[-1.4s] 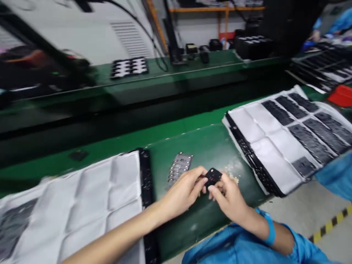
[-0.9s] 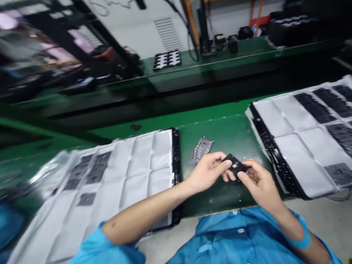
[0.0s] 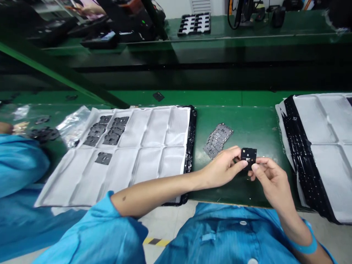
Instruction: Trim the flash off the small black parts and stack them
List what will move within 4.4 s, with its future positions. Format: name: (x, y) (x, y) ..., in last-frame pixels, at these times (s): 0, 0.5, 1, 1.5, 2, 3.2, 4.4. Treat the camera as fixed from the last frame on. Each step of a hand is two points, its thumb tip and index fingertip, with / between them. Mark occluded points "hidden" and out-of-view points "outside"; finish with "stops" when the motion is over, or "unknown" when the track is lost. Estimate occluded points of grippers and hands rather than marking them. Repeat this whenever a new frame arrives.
small black plastic part: (249, 157) (248, 158) (254, 162) (253, 164) (252, 164) (251, 166) (243, 164)
left hand: (250, 164)/(245, 167) (247, 162)/(241, 170) (247, 166)/(243, 170) (248, 168)/(241, 171) (246, 166)/(241, 170) (244, 168)/(240, 172) (234, 161)/(230, 166)
right hand: (253, 163)/(252, 162) (254, 158)/(249, 157) (257, 161)/(248, 161) (258, 160)/(249, 165) (257, 164)/(248, 164) (255, 165)/(248, 168) (249, 168)/(249, 183)

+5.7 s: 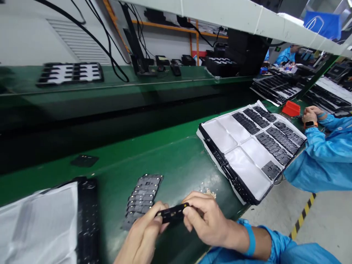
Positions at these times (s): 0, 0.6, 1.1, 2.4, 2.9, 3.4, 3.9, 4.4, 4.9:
small black plastic part: (173, 213) (183, 206) (179, 211) (179, 202) (173, 203) (175, 204) (169, 208) (168, 211) (170, 213)
right hand: (184, 207)/(189, 226) (191, 204)/(197, 223) (190, 213)/(189, 228) (189, 199)/(188, 212) (184, 198)/(186, 214) (180, 205)/(186, 221) (176, 206)/(180, 220) (174, 209)/(173, 207) (179, 213)/(172, 212)

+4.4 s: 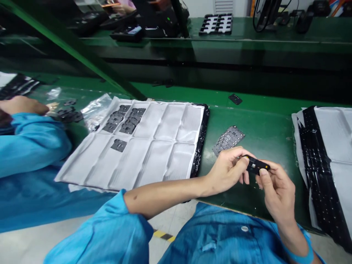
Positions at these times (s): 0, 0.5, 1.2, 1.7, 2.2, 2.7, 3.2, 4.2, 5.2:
small black plastic part: (256, 166) (255, 168) (255, 171) (255, 176) (251, 174) (241, 161) outside outside hidden
left hand: (253, 158)/(254, 163) (249, 157)/(253, 164) (253, 165)/(254, 173) (251, 170)/(256, 175) (249, 171)/(250, 171) (247, 155)/(239, 153) outside outside (261, 138)/(261, 130)
right hand: (261, 168)/(256, 165) (259, 173)/(254, 168) (265, 171)/(258, 172) (263, 171)/(258, 174) (259, 173)/(254, 171) (250, 178)/(246, 175) (275, 203)/(266, 192) (276, 200)/(266, 193) (267, 189)/(258, 188)

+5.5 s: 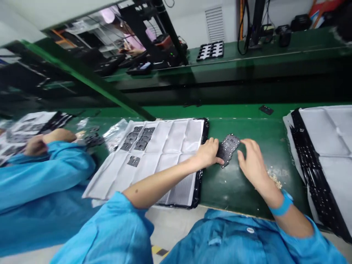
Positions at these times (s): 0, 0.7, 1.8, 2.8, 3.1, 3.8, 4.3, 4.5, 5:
stack of black plastic parts: (230, 144) (241, 143) (274, 187) outside outside outside outside outside outside
small black plastic part: hidden (223, 152) outside hidden hidden hidden hidden hidden hidden
left hand: (221, 164)/(217, 148) (223, 150)/(220, 150) outside outside outside outside outside outside outside
right hand: (240, 153)/(237, 144) (242, 144)/(242, 143) (271, 187)/(274, 187) outside outside outside outside outside outside

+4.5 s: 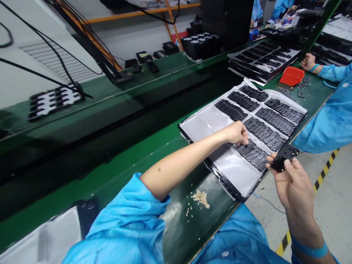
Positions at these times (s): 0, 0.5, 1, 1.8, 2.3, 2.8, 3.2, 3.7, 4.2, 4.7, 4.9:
stack of black plastic parts: (285, 157) (268, 150) (275, 150) hidden hidden hidden hidden hidden hidden hidden hidden
stack of black plastic parts: (144, 208) (144, 208) (144, 208) (144, 208) (144, 208) (144, 208) (141, 211) (141, 209) (196, 202) (206, 214) (204, 215)
small black plastic part: hidden hidden hidden hidden hidden hidden hidden (128, 213) (178, 150) (242, 138) (238, 141)
left hand: (247, 145)/(245, 141) (263, 144)/(258, 143) (244, 140)/(243, 139) (243, 141)/(241, 140) (241, 136)/(243, 135) (153, 177)/(148, 169) (148, 223)/(141, 209) (140, 212)/(131, 212) (181, 156)/(182, 149) (244, 136)/(248, 135) (243, 140)/(246, 136)
right hand: (283, 157)/(280, 154) (268, 148)/(267, 146) (276, 148)/(275, 150) (269, 147)/(271, 139) (271, 152)/(272, 142) unknown

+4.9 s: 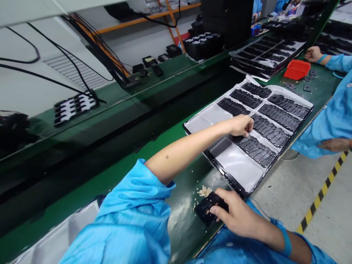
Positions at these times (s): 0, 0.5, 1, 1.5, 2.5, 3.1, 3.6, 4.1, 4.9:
stack of black plastic parts: (210, 208) (210, 206) (220, 199) (266, 154) (270, 147) hidden hidden hidden hidden
left hand: (246, 136)/(250, 132) (246, 139)/(243, 133) (248, 132)/(241, 132) (243, 135)/(235, 133) (238, 137)/(245, 133) (239, 126)/(237, 126) (239, 138)/(240, 133) (238, 139)/(238, 133) (227, 138)/(233, 137)
right hand: (212, 209)/(215, 211) (211, 208)/(215, 209) (219, 195)/(221, 197) (262, 151)/(257, 151) (270, 145)/(268, 143) (252, 140)/(248, 134) (246, 150)/(241, 139) (250, 151)/(245, 137) (271, 160)/(258, 148)

